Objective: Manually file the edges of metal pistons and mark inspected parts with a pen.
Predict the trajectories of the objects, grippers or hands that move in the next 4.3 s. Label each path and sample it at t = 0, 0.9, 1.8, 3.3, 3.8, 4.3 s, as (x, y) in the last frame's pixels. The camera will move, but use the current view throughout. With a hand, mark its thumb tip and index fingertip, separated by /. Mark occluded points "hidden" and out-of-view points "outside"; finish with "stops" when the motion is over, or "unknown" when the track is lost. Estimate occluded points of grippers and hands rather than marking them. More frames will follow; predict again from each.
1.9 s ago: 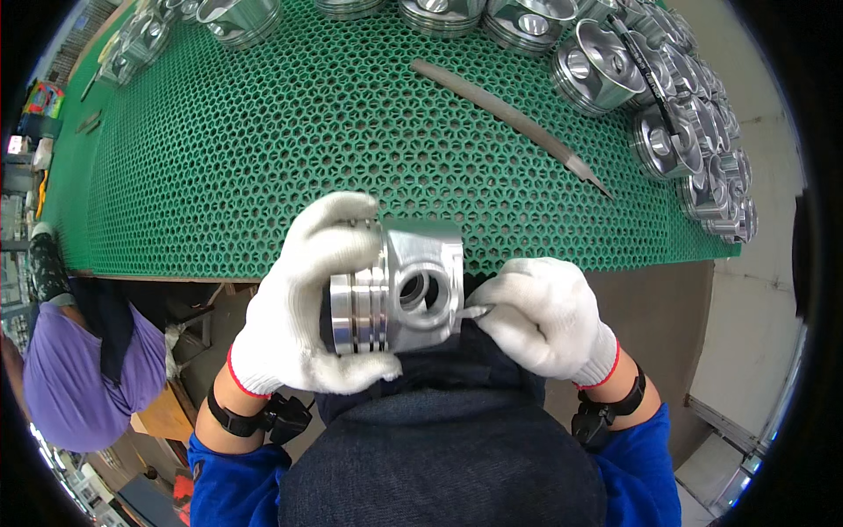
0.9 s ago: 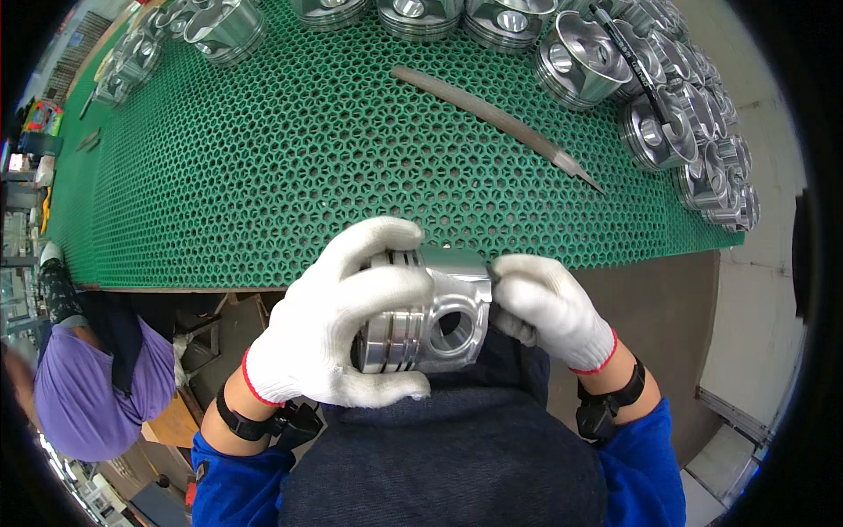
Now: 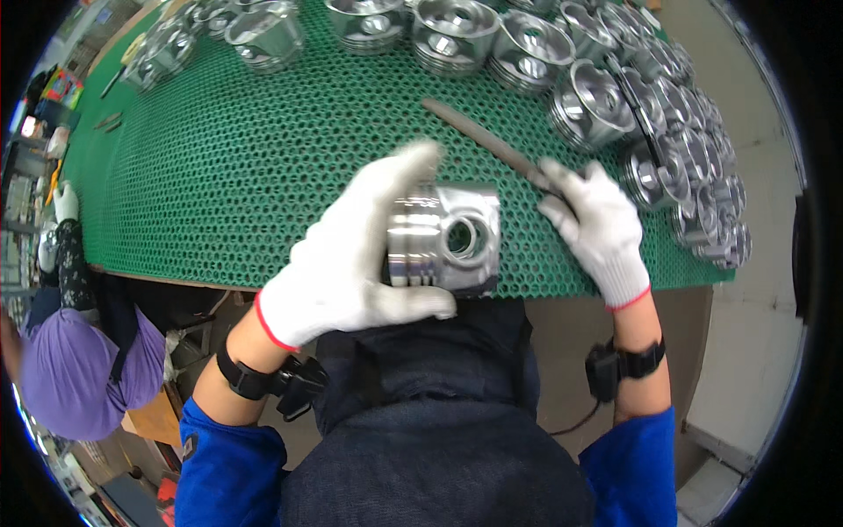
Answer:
aluminium piston: (443, 240) (265, 222) (258, 226) (138, 162) (138, 162) hidden
aluminium piston: (655, 175) (655, 175) (655, 175) (573, 248) (329, 251) (335, 228)
large flat metal file: (507, 154) (341, 171) (258, 220) (489, 176) stops
small pointed deburring scraper: hidden hidden hidden (670, 288) (534, 260) (545, 261)
left hand: (441, 309)/(427, 147) (370, 338)/(362, 264) (365, 340)/(378, 292) (414, 355)/(404, 227) (372, 316)/(208, 201) (226, 218)/(353, 188)
right hand: (549, 204)/(550, 167) (457, 241)/(417, 178) (343, 232)/(310, 202) (693, 275)/(619, 208) (543, 236)/(492, 217) (547, 269)/(513, 238)

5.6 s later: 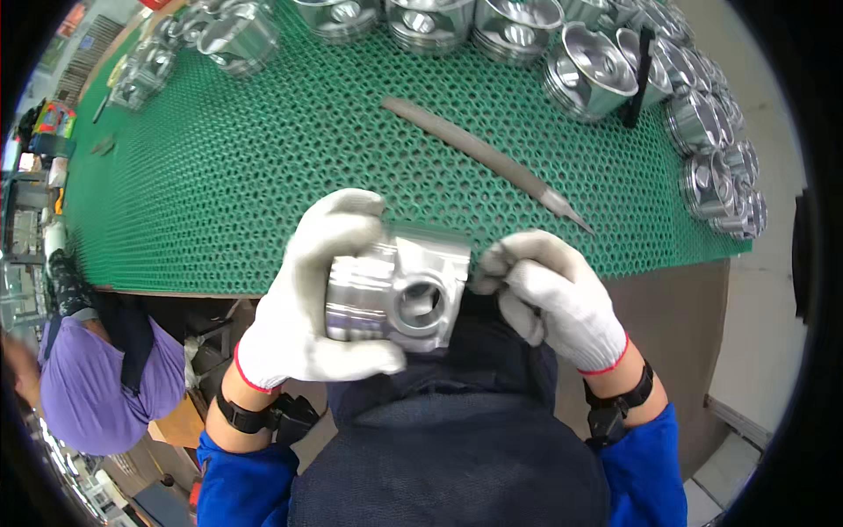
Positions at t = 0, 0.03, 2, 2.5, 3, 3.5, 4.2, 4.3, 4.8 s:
aluminium piston: (398, 290) (410, 290) (141, 189) (106, 201) (106, 201) hidden hidden hidden hidden
aluminium piston: (589, 72) (589, 72) (579, 69) (388, 218) (344, 247) (333, 237) (395, 269) (389, 252) (407, 279)
small pointed deburring scraper: (506, 263) (499, 264) hidden (542, 247) (545, 239) (577, 233) (463, 313) (449, 322) (504, 254)
left hand: (396, 376)/(368, 223) (399, 376)/(374, 227) (135, 223)/(117, 205) (424, 324)/(281, 168) (372, 322)/(211, 218) (194, 241)/(347, 202) (396, 371)/(365, 211) (399, 321)/(348, 171) (407, 359)/(384, 234)
right hand: (518, 267)/(484, 256) (511, 267)/(480, 256) (593, 89)/(572, 85) (555, 241)/(495, 232) (552, 219)/(522, 214) (583, 208)/(554, 191) (478, 319)/(456, 299) (475, 324)/(449, 306) (507, 264)/(483, 250)

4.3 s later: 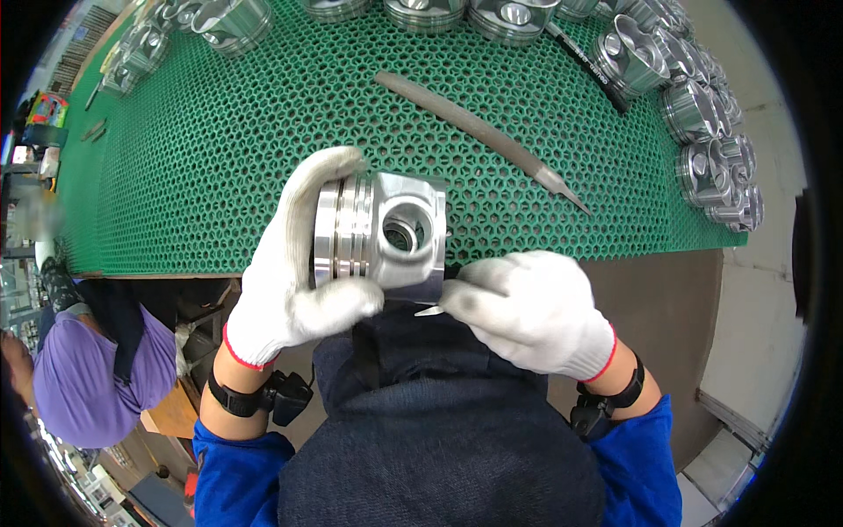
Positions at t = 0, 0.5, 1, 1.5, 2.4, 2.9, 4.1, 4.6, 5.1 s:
aluminium piston: (379, 237) (398, 266) (402, 239) (354, 256) (331, 233) (348, 230) (321, 220) (140, 192) (136, 190)
aluminium piston: (702, 174) (702, 174) (702, 174) (702, 174) (702, 174) (702, 174) (710, 178) (541, 185) (350, 240)
large flat metal file: (487, 134) (487, 134) (487, 134) (487, 134) (510, 217) (431, 283) (477, 119) stops
small pointed deburring scraper: (441, 310) (498, 240) (465, 290) hidden hidden hidden hidden (663, 232) (522, 228)
left hand: (390, 309)/(337, 153) (398, 348)/(374, 217) (406, 304)/(375, 163) (195, 231)/(329, 165) (347, 310)/(311, 259) (384, 312)/(334, 263) (328, 293)/(329, 262) (203, 239)/(151, 197) (390, 327)/(218, 202)
right hand: (469, 311)/(442, 293) (502, 250)/(476, 236) (494, 294)/(473, 269) (543, 270)/(530, 249) (542, 296)/(547, 235) (492, 350)/(466, 299) (725, 198)/(715, 185) (689, 218)/(625, 215) (545, 207)/(502, 185)

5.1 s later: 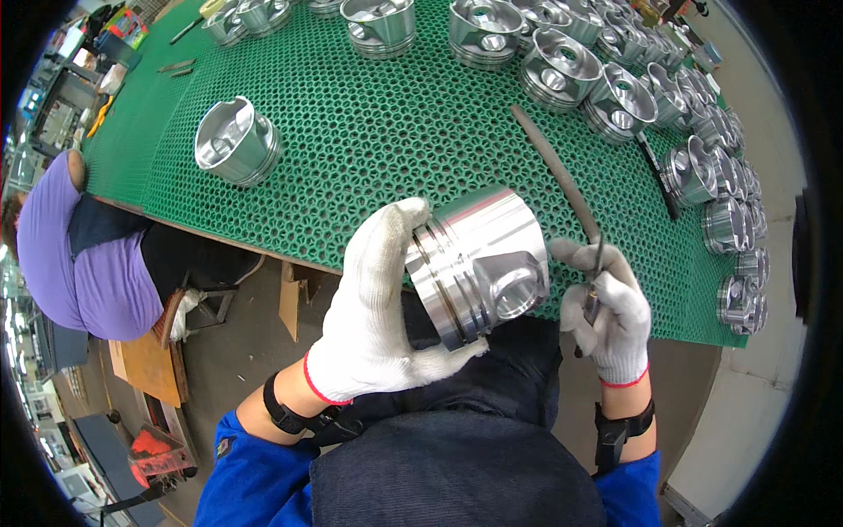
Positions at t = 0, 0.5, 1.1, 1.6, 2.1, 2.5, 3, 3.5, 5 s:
aluminium piston: (477, 267) (420, 223) (507, 308) (535, 273) (541, 311) (549, 298) (471, 169) hidden hidden
aluminium piston: (735, 300) (735, 300) (735, 300) (735, 300) (735, 300) (735, 300) (735, 300) (731, 298) (482, 243)
small pointed deburring scraper: (593, 292) (608, 294) (549, 312) (522, 343) (572, 309) (557, 335) (566, 358) hidden (565, 334)
left hand: (466, 351)/(387, 194) (328, 193)/(481, 213) (458, 386)/(479, 285) (474, 336)/(456, 200) (483, 383)/(514, 263) (498, 359)/(525, 243) (404, 200)/(391, 140) unknown
right hand: (614, 280)/(585, 255) (623, 276)/(600, 247) (553, 326)/(538, 301) (538, 348)/(531, 329) (577, 320)/(559, 300) (560, 341)/(559, 320) (576, 363)/(573, 348) (738, 300)/(733, 290) (561, 345)/(556, 325)

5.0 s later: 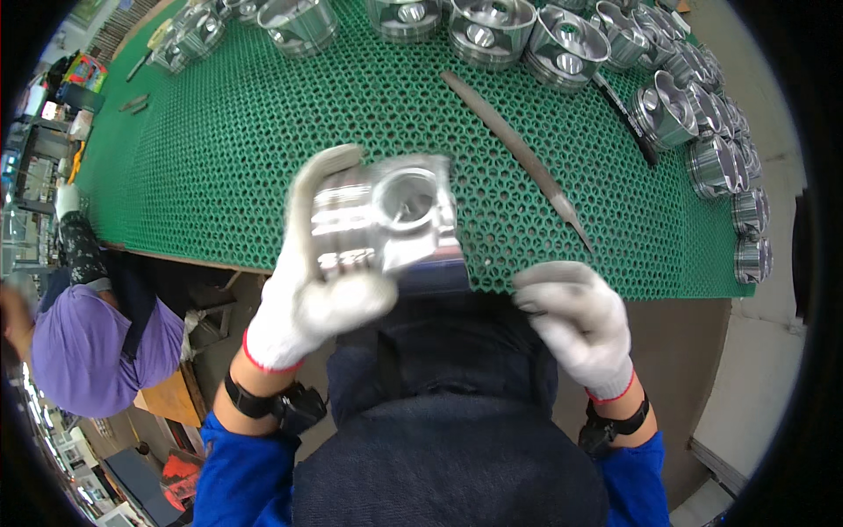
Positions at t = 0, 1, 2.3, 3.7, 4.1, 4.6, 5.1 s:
aluminium piston: (389, 227) (459, 278) (152, 153) hidden hidden hidden hidden
aluminium piston: (751, 260) (751, 260) (746, 256) (354, 232) (425, 283) (431, 236) (438, 277)
small pointed deburring scraper: (529, 310) hidden (735, 315) (585, 253) (524, 274) (466, 320) (526, 263)
left hand: (378, 289)/(349, 156) (444, 329)/(442, 204) (213, 268)/(185, 219) (271, 197)/(423, 201) (416, 367)/(408, 248) (424, 300)/(388, 166) (434, 352)/(431, 223)
right hand: (529, 322)/(516, 300) (524, 330)/(506, 307) (763, 273)/(756, 264) (608, 223)/(575, 210) (529, 287)/(506, 265) (497, 332)/(479, 311) (534, 277)/(511, 257)

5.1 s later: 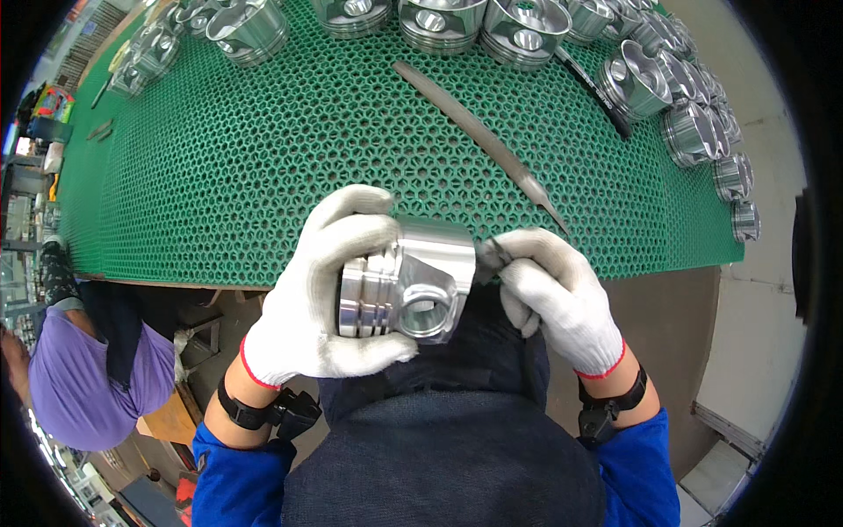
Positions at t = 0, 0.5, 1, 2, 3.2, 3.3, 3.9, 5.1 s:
aluminium piston: (406, 282) (416, 257) (411, 222) (154, 207) hidden hidden hidden hidden
aluminium piston: (746, 221) (746, 221) (746, 221) (746, 221) (741, 224) (745, 223) (742, 238) (412, 192)
small pointed deburring scraper: (502, 256) (477, 306) (477, 322) (477, 346) hidden hidden hidden (437, 271)
left hand: (414, 355)/(395, 225) (430, 304)/(405, 180) (440, 205)/(409, 136) (262, 408)/(278, 397) (415, 308)/(418, 294) (415, 308)/(418, 293) (387, 335)/(397, 320) (356, 389)/(369, 381)
right hand: (511, 269)/(486, 250) (498, 312)/(479, 293) (517, 309)/(501, 302) (498, 358)/(483, 339) (739, 217)/(744, 217) (740, 216)/(744, 215) (745, 257)/(756, 246) (447, 257)/(412, 232)

